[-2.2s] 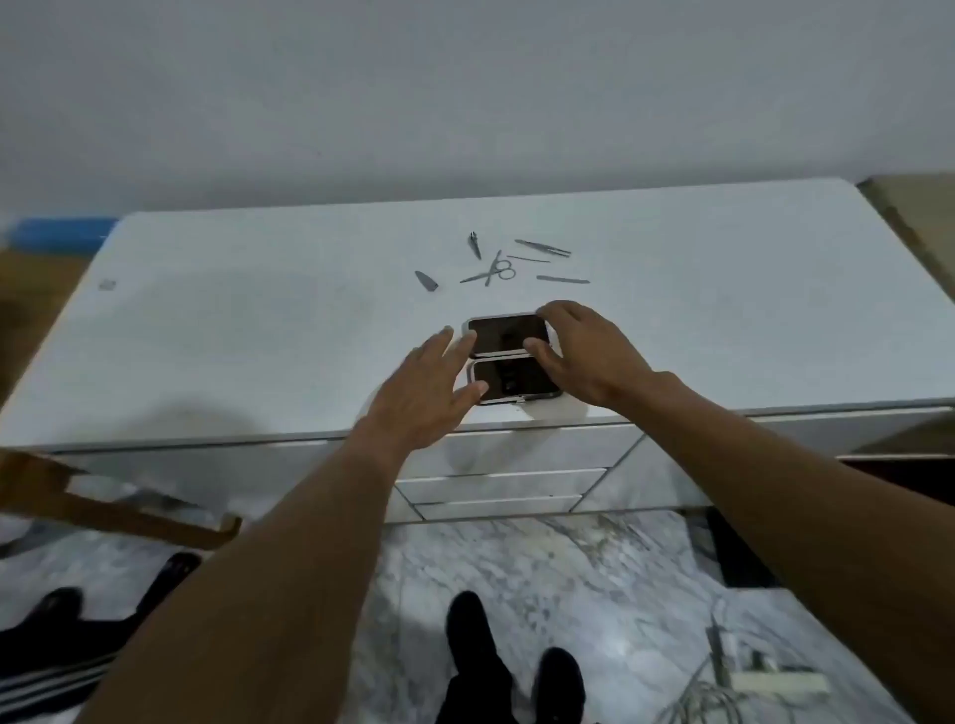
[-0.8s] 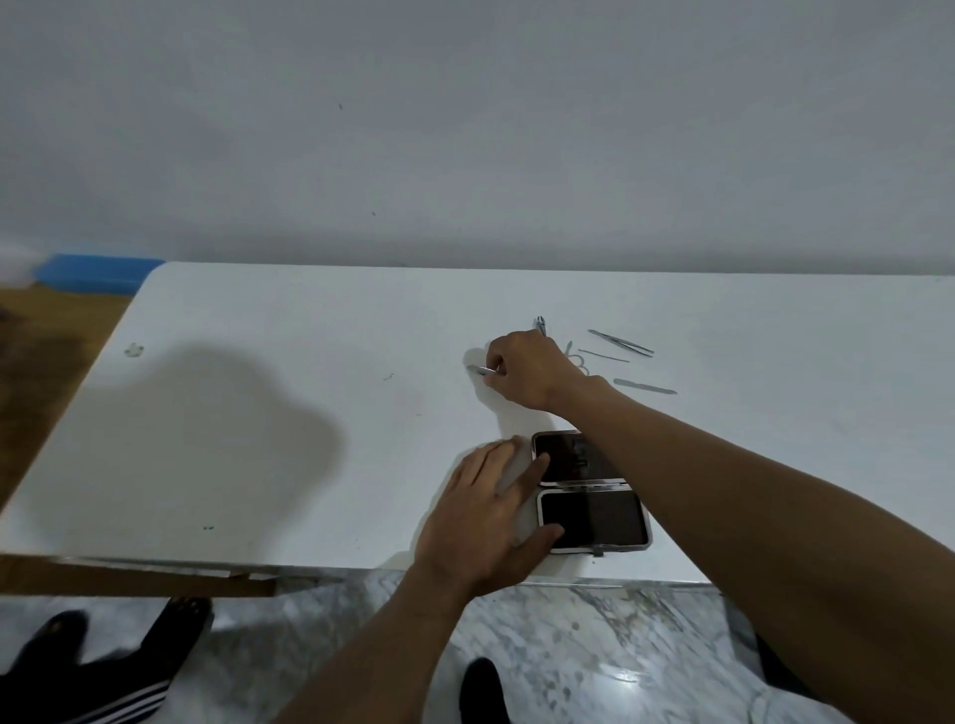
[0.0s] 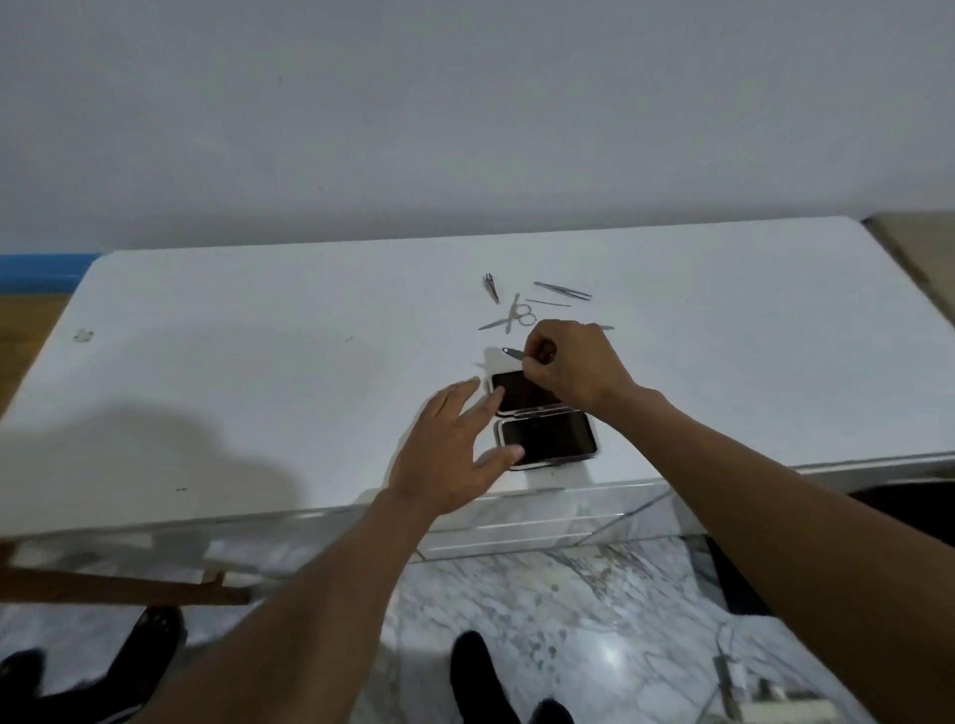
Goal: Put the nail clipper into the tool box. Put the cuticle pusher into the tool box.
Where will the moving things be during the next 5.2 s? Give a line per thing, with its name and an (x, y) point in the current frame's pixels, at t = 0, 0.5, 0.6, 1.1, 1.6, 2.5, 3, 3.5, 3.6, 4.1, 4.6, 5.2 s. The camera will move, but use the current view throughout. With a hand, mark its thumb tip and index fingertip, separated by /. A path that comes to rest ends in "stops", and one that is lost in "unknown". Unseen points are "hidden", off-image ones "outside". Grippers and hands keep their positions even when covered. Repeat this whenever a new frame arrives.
large silver nail clipper: (516, 354) (585, 442) (582, 444) (574, 426) (565, 440) (534, 443) stops
small slanted nail clipper: (491, 288) (491, 288) (491, 288) (491, 288) (491, 288) (491, 288) (491, 288) (500, 298) (502, 300) (513, 312) (559, 378) (564, 395)
left hand: (517, 444)/(495, 391) (520, 464)/(492, 385) (515, 461)/(487, 383) (508, 453)/(489, 382) (510, 451)/(490, 381) (511, 448)/(492, 381) stops
right hand: (528, 360)/(528, 360) (589, 453)/(585, 432) (588, 453)/(580, 434) (590, 424)/(583, 416) (586, 437)/(574, 428) (557, 434)/(543, 426) (513, 323)/(509, 327) (503, 281)/(499, 275) (503, 279)/(496, 271) (516, 295)/(526, 301) (573, 384)/(578, 382) (573, 400)/(577, 390)

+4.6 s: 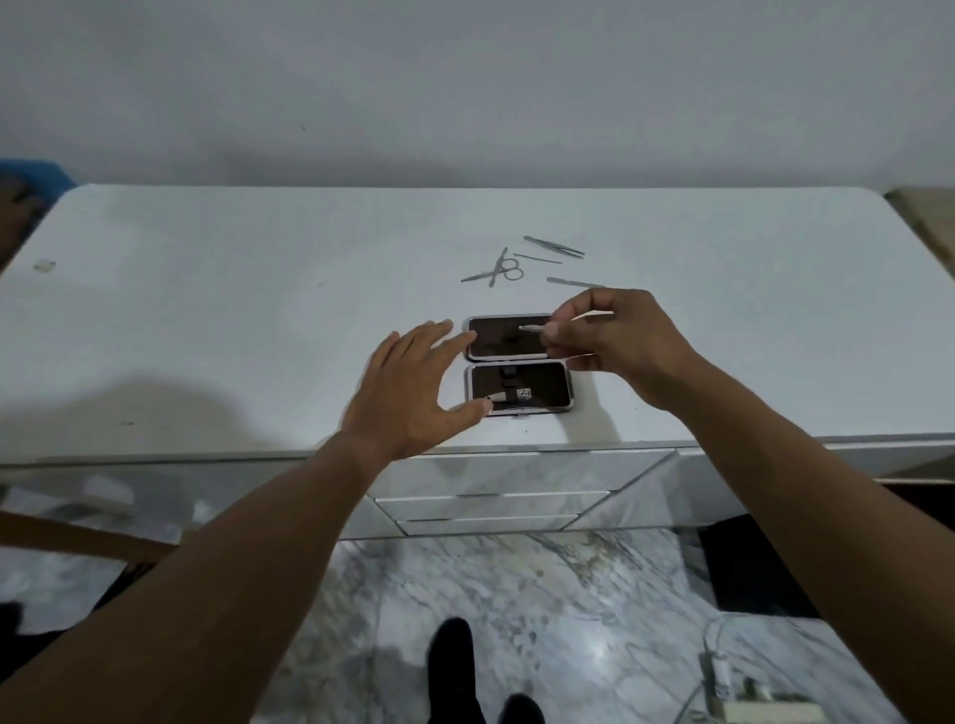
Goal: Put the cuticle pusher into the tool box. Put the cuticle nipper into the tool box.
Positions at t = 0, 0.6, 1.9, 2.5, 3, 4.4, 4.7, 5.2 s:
small slanted nail clipper: (537, 328) (542, 349) (519, 373) (506, 371) stops
small manicure scissors: (495, 273) (495, 273) (495, 273) (495, 273) (495, 273) (507, 272) (502, 269) (532, 347)
right hand: (549, 330)/(555, 329) (550, 351)/(554, 340) (542, 370)/(530, 361) (530, 369)/(522, 364) (522, 357)/(525, 359) (526, 277)/(533, 262) (521, 278)/(539, 267) (559, 350)/(560, 350)

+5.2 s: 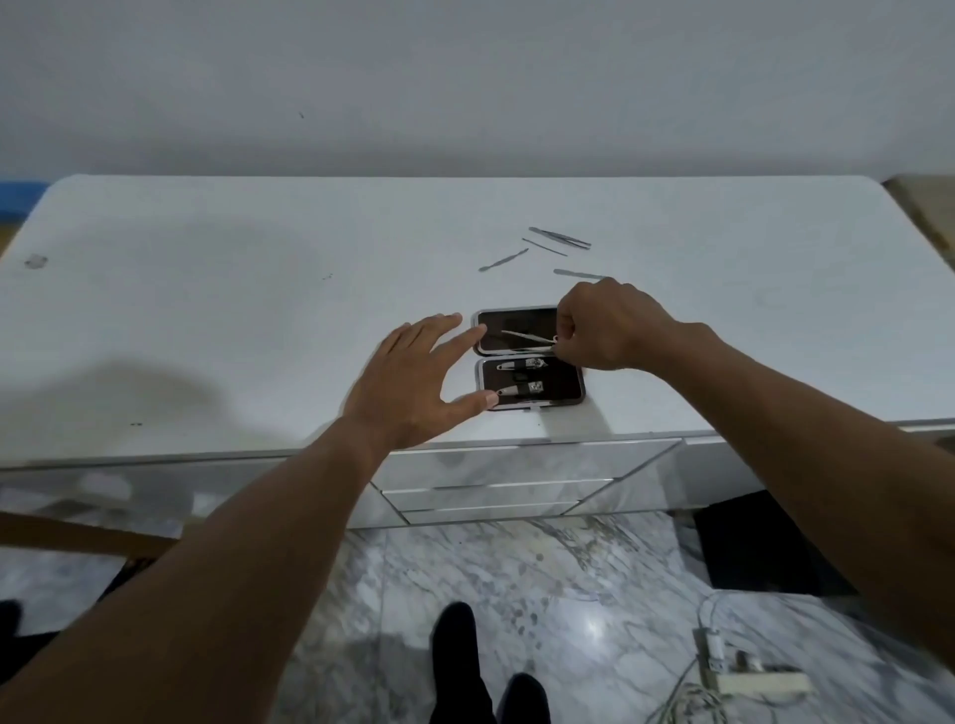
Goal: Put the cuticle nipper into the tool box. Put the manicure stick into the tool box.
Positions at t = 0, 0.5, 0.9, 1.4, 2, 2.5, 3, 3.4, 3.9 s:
small manicure scissors: (543, 340) (572, 378) (570, 379) (550, 377) (527, 377) stops
right hand: (571, 343)/(571, 343) (599, 373)/(612, 368) (603, 369)/(623, 370) (581, 367)/(588, 363) (558, 367)/(559, 370) (554, 365)/(553, 372) (539, 293)/(531, 303) (581, 241)/(574, 242) (565, 227)/(560, 225)

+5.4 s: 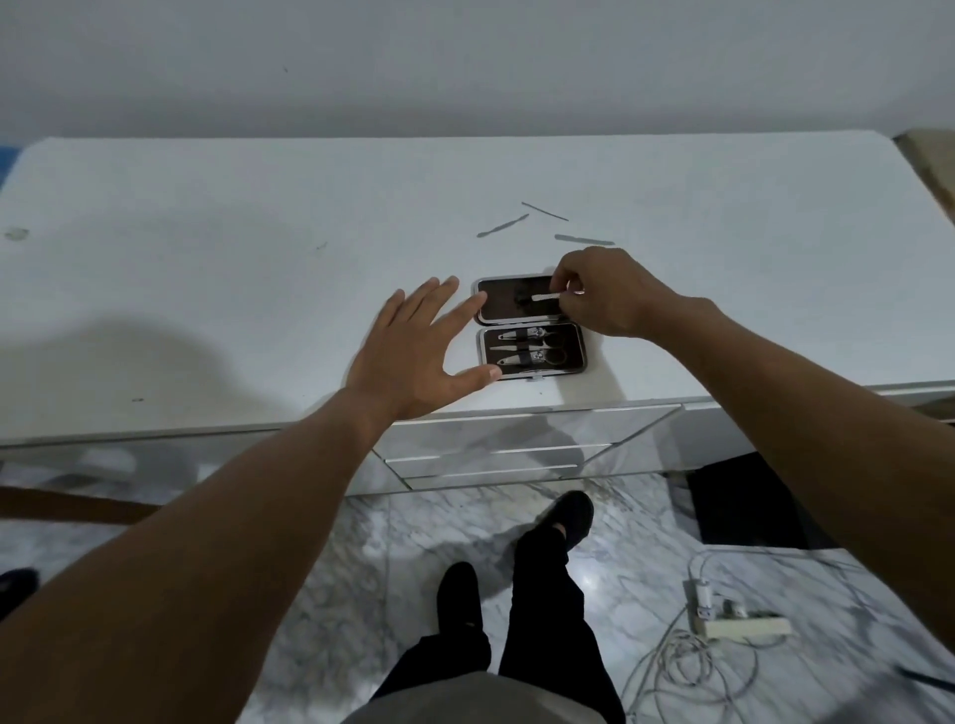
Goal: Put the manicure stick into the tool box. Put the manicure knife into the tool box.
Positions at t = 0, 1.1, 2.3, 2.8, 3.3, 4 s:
metal tweezers: (558, 296) (535, 296) (516, 297) stops
right hand: (568, 291)/(557, 289) (574, 286)/(561, 288) (553, 280)/(535, 281) (607, 250)/(603, 246) (608, 237)/(597, 235) (606, 238)/(597, 238)

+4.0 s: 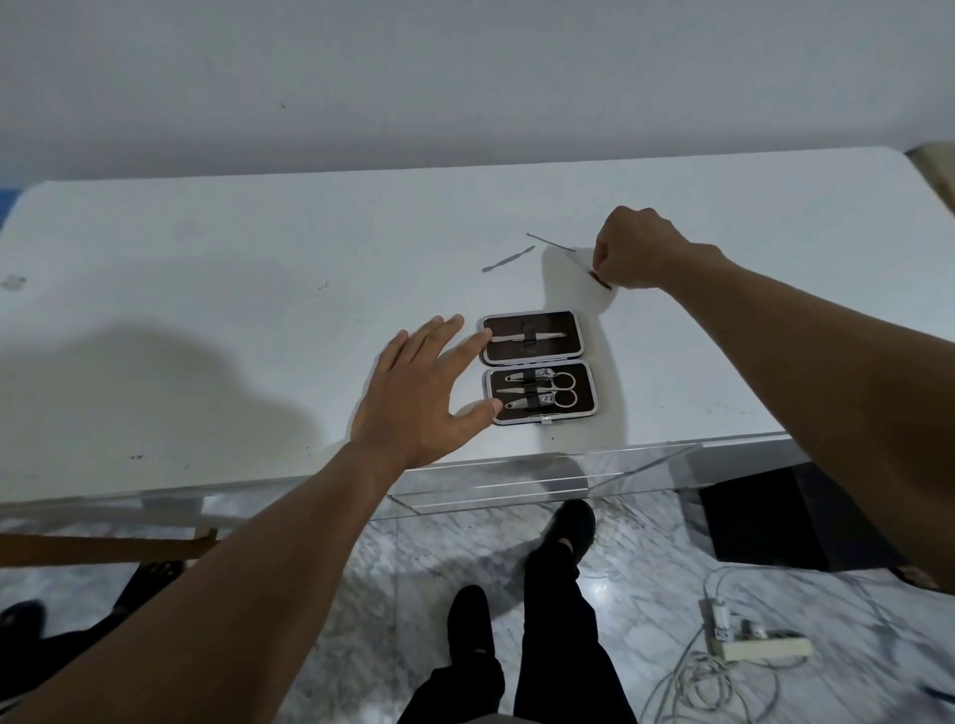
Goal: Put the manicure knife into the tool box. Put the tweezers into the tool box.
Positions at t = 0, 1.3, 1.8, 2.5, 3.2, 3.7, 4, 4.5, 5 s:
flat metal nail file: (592, 275) (588, 278) (585, 347) (574, 350) (554, 350) (540, 348) (528, 349) stops
right hand: (616, 271)/(607, 270) (616, 293)/(614, 296) (611, 347)/(610, 340) (604, 343)/(588, 343) (590, 339)/(567, 343) (583, 338)/(560, 345) (571, 335)/(548, 342) (563, 337)/(541, 342) (571, 311)/(561, 319)

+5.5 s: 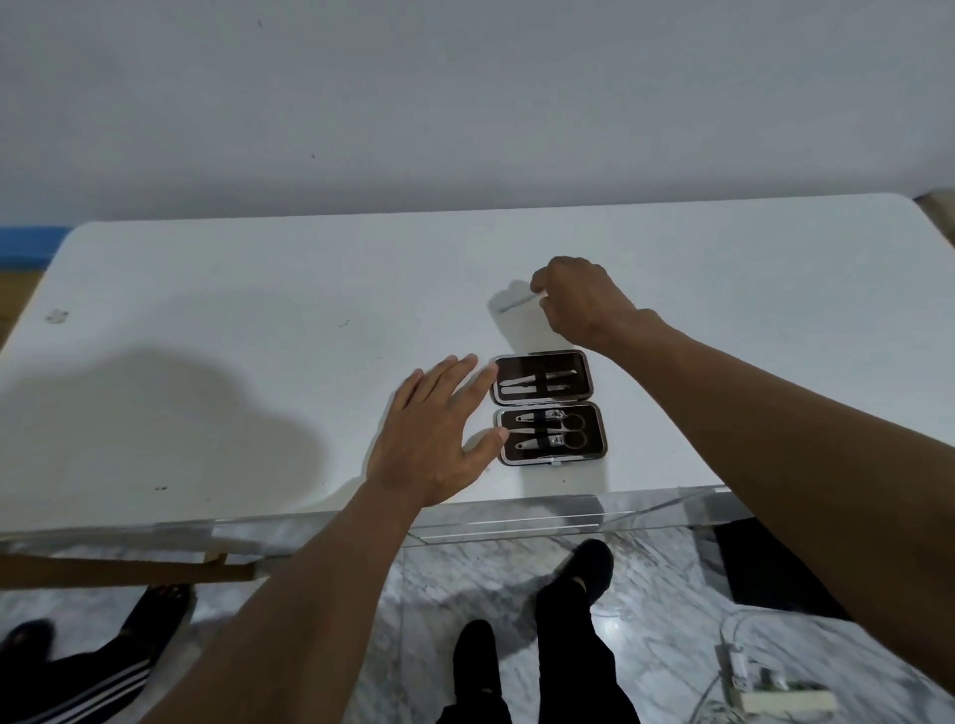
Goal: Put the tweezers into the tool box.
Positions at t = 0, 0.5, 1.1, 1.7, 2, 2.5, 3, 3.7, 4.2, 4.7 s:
slim metal cuticle pusher: (522, 302) (526, 301) (513, 287) (521, 288) (554, 326) (569, 361) (575, 358) (568, 362) (548, 365) (536, 365)
right hand: (561, 295)/(547, 289) (554, 284)/(533, 285) (511, 289)/(525, 282) (540, 293)/(528, 291) (575, 318)/(561, 314) (582, 348)/(591, 348) (606, 343)/(602, 352) (593, 342)/(590, 353) (579, 349)/(568, 355) (569, 352)/(550, 354)

